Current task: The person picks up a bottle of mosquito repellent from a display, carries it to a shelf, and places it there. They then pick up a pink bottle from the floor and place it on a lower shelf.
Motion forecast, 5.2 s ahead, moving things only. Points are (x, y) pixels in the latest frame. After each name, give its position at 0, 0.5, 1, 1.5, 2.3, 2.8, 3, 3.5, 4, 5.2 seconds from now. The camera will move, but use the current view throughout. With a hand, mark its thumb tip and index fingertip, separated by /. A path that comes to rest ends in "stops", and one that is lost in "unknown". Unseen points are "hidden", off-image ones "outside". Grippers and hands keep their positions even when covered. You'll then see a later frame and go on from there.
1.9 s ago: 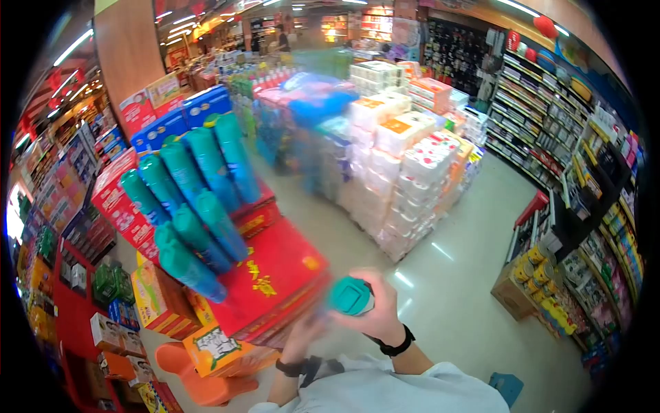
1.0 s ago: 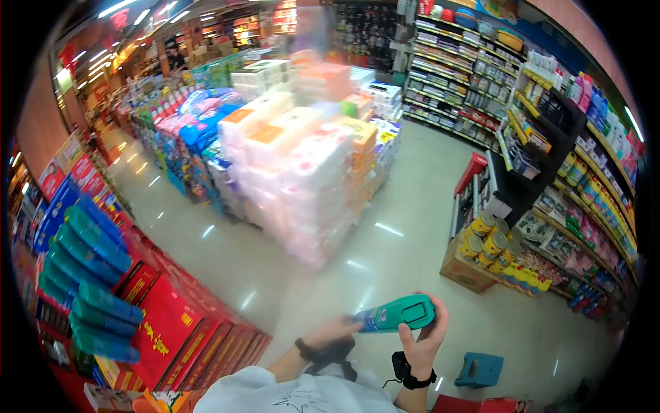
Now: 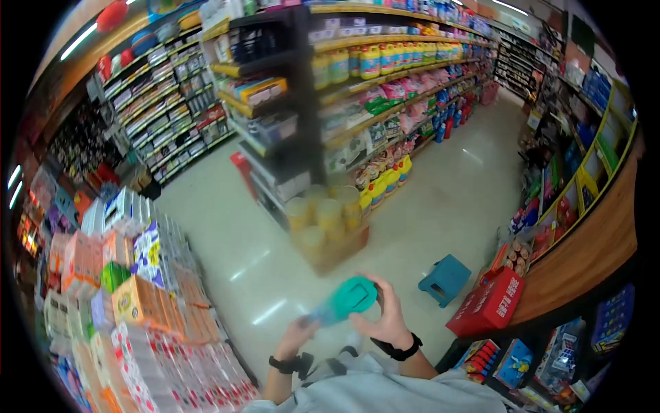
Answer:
teal and blue spray can: (343, 303) (397, 217) (419, 145) (441, 116) (488, 120) (507, 123) (518, 122) (535, 126) (552, 129) hidden
left hand: (318, 322)/(315, 318) (370, 232)/(369, 235) (396, 160)/(395, 167) (423, 128)/(423, 134) (469, 119)/(466, 123) (494, 114)/(489, 119) (506, 113)/(502, 117) (525, 124)/(524, 127) (546, 129)/(549, 130) (564, 165)/(565, 168)
right hand: (350, 317)/(365, 277) (407, 208)/(425, 188) (424, 134)/(438, 122) (447, 103)/(457, 101) (497, 113)/(504, 115) (516, 124)/(522, 127) (527, 122)/(533, 126) (542, 122)/(547, 126) (552, 125)/(558, 128) (572, 144)/(575, 147)

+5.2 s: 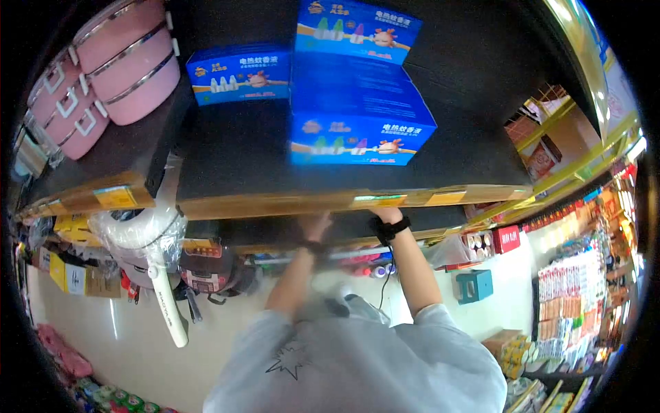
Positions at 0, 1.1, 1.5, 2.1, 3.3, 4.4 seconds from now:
left hand: (330, 213)/(324, 208) (376, 254)/(369, 269) (451, 320)/(445, 328) (493, 340)/(489, 344) (549, 304)/(546, 307) (561, 271)/(560, 274)
right hand: (348, 195)/(350, 181) (442, 307)/(440, 303) (477, 367)/(476, 362) (500, 377)/(497, 376) (558, 335)/(556, 335) (560, 303)/(558, 303)

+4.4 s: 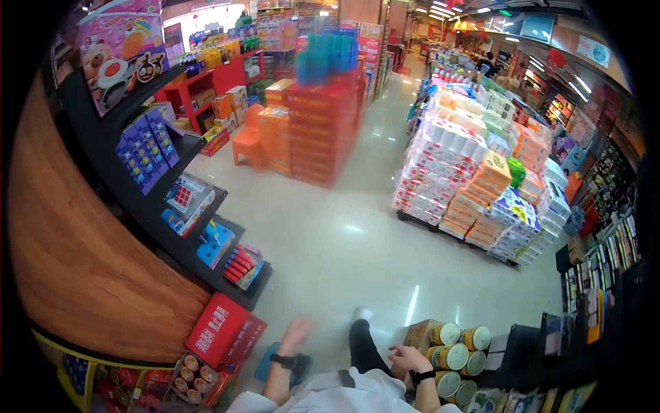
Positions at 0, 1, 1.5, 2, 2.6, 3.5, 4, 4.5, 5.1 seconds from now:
teal and blue spray can: hidden (323, 67) (323, 67) (323, 67) (323, 67) (327, 67) (330, 76) (323, 95) (347, 137)
left hand: (308, 322)/(316, 326) (304, 170)/(308, 174) (303, 135)/(307, 138) (296, 110)/(299, 112) (314, 92)/(315, 94) (311, 85)/(311, 87) (310, 86)/(310, 86) (315, 78)/(317, 78) (344, 128)/(347, 134)
right hand: (390, 356)/(391, 351) (349, 175)/(350, 172) (358, 144)/(360, 144) (335, 87)/(336, 85) (350, 91)/(353, 91) (319, 53)/(322, 47) (317, 67)/(324, 57) (308, 76)/(314, 66) (337, 95)/(349, 89)

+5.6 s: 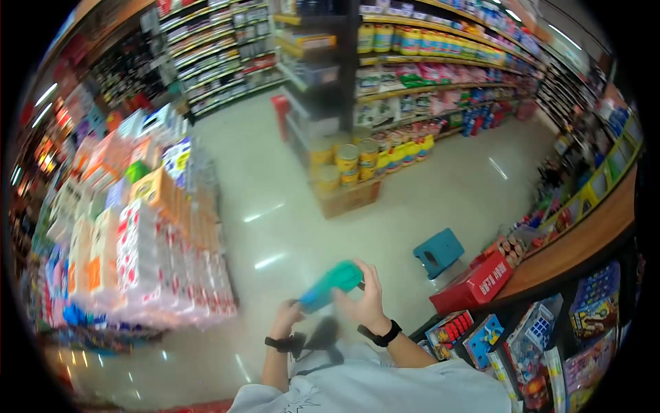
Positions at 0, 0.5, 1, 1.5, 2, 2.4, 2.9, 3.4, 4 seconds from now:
teal and blue spray can: (330, 287) (354, 231) (400, 179) (428, 167) (449, 133) (459, 137) (486, 119) (506, 126) (532, 142)
left hand: (300, 304)/(304, 305) (325, 231)/(322, 234) (374, 170)/(372, 173) (407, 149)/(407, 154) (433, 116)/(432, 122) (447, 111)/(445, 116) (478, 107)/(477, 111) (500, 112)/(497, 115) (530, 126)/(528, 128)
right hand: (337, 290)/(354, 262) (363, 201)/(379, 182) (425, 149)/(438, 137) (453, 137)/(465, 132) (463, 100)/(473, 99) (480, 115)/(488, 118) (501, 93)/(508, 96) (517, 102)/(523, 106) (545, 125)/(551, 130)

